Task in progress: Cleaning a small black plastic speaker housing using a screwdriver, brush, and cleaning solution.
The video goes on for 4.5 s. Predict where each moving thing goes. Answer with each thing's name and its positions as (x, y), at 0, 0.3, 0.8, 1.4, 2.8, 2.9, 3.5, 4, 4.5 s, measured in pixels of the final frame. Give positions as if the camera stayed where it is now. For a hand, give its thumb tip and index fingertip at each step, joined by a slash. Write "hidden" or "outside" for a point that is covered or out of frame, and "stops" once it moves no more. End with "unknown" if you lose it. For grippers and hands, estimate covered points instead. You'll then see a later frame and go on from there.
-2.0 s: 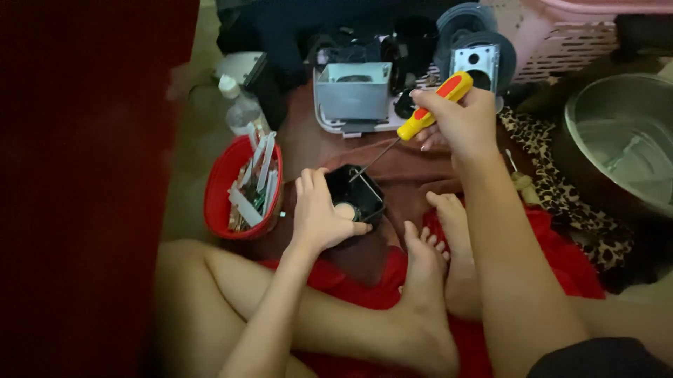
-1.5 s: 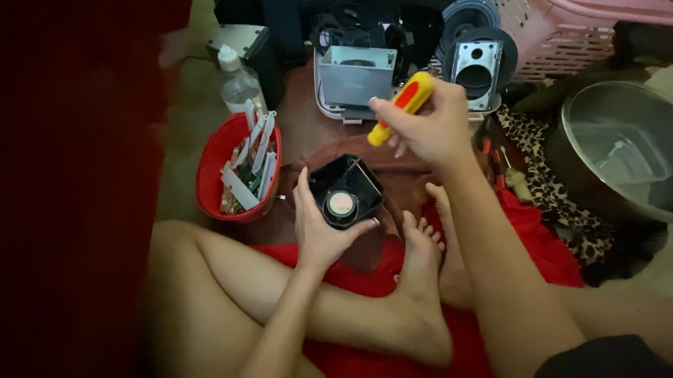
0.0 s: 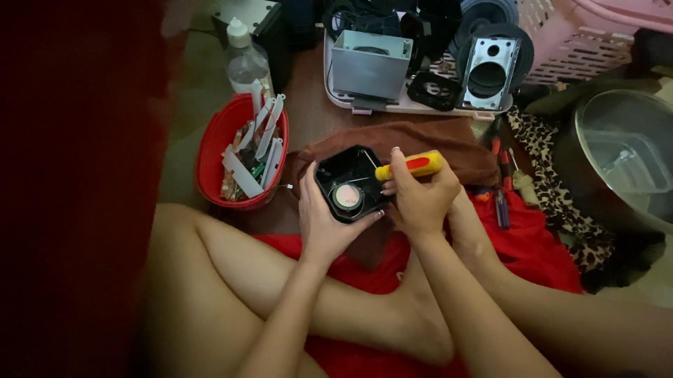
yellow and red screwdriver: (395, 170) (398, 170) (397, 171) (395, 169) (340, 134) (337, 137) (334, 121) (332, 138) (333, 141)
left hand: (382, 217)/(317, 160) (381, 217)/(317, 160) (380, 216)/(322, 162) (380, 215)/(321, 163) (372, 206)/(301, 156) (368, 200)/(299, 156) (348, 148)/(346, 139) (358, 141)/(332, 136) (352, 148)/(333, 135)
right hand: (396, 150)/(405, 167) (402, 150)/(410, 167) (404, 148)/(414, 166) (402, 147)/(412, 164) (331, 121)/(348, 114) (329, 125)/(337, 114) (323, 139)/(334, 114) (319, 121)/(324, 114) (322, 117)/(345, 110)

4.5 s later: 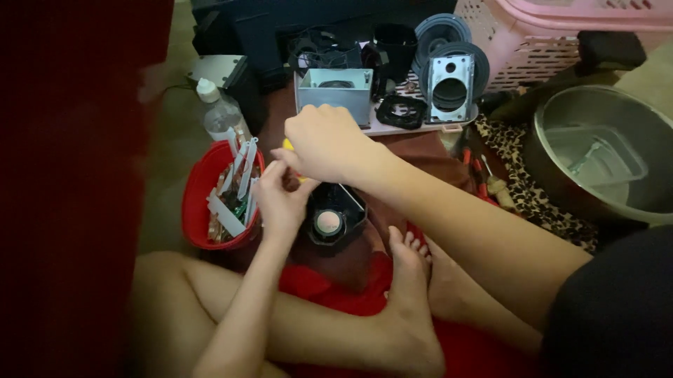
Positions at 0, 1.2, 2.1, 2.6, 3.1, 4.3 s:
left hand: (321, 178)/(301, 169) (326, 174)/(315, 160) (323, 178)/(312, 163) (325, 182)/(314, 173) (318, 186)/(310, 172) (326, 187)/(287, 159)
right hand: (284, 156)/(306, 146) (298, 158)/(302, 146) (274, 157)/(303, 131) (297, 178)/(287, 166) (311, 165)/(327, 160) (292, 173)/(297, 169)

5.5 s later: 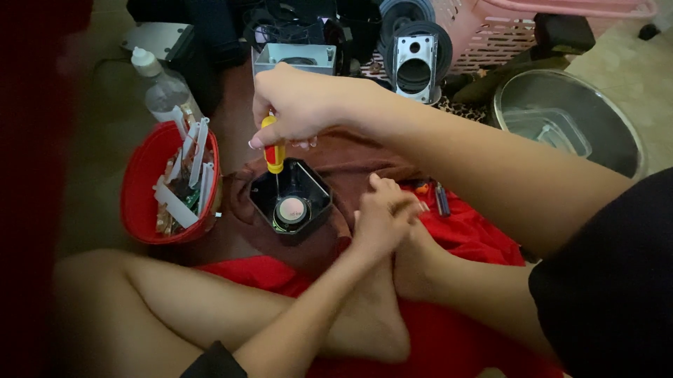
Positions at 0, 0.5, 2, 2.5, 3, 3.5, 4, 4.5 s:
left hand: (373, 206)/(386, 181) (440, 285)/(469, 247) (440, 225)/(428, 214) (394, 210)/(401, 187) (378, 164)/(381, 161) (354, 183)/(354, 181) (282, 175)/(276, 148) (288, 175)/(278, 148)
right hand: (263, 145)/(278, 144) (256, 145)/(275, 148) (254, 134)/(261, 136) (258, 132)/(266, 134) (262, 132)/(266, 130) (259, 133)/(256, 132) (248, 145)/(253, 132) (249, 140)/(267, 132)

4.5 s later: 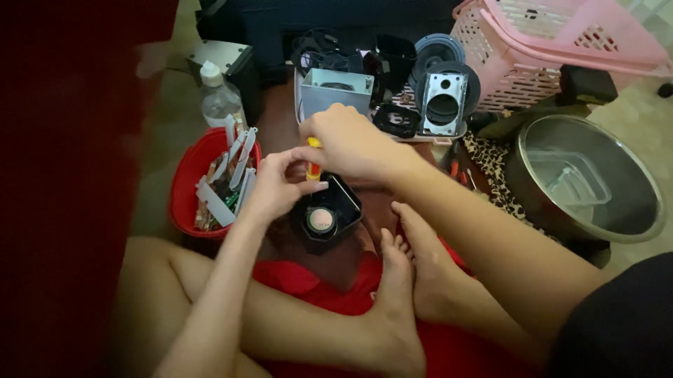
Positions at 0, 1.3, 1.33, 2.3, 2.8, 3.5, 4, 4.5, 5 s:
yellow and red screwdriver: (313, 171) (320, 162) (322, 164) (347, 167) (356, 173) (386, 162) (441, 138) (453, 138) (447, 141)
left hand: (323, 189)/(318, 164) (322, 185)/(321, 161) (324, 185)/(321, 162) (295, 184)/(296, 161) (296, 189)/(297, 181) (288, 179)/(292, 168) (315, 200)/(319, 198) (322, 211)/(321, 209) (320, 205)/(322, 204)
right hand: (299, 154)/(313, 149) (312, 153)/(318, 147) (310, 151)/(318, 147) (334, 156)/(349, 170) (353, 155)/(362, 172) (391, 138)/(403, 149) (454, 121)/(466, 134) (471, 118)/(469, 135) (465, 118)/(463, 136)

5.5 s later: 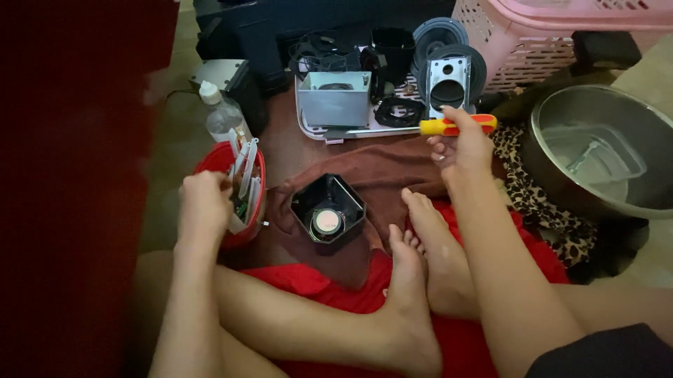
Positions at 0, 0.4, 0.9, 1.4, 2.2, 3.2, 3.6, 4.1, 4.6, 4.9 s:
yellow and red screwdriver: (432, 127) (402, 123) (354, 160) (353, 171) (350, 177) (351, 176) (349, 175) (344, 172) (334, 174) (338, 173)
left hand: (227, 191)/(231, 187) (199, 211)/(205, 214) (335, 258)/(300, 177) (358, 245)/(304, 189) stops
right hand: (445, 103)/(452, 121) (408, 96)/(426, 106) (340, 144)/(355, 153) (338, 164)/(357, 165) (333, 177)/(349, 177) (331, 175)/(346, 172) (331, 174)/(348, 173) (328, 166)/(344, 161) (318, 158)/(334, 148) (321, 153)/(341, 147)

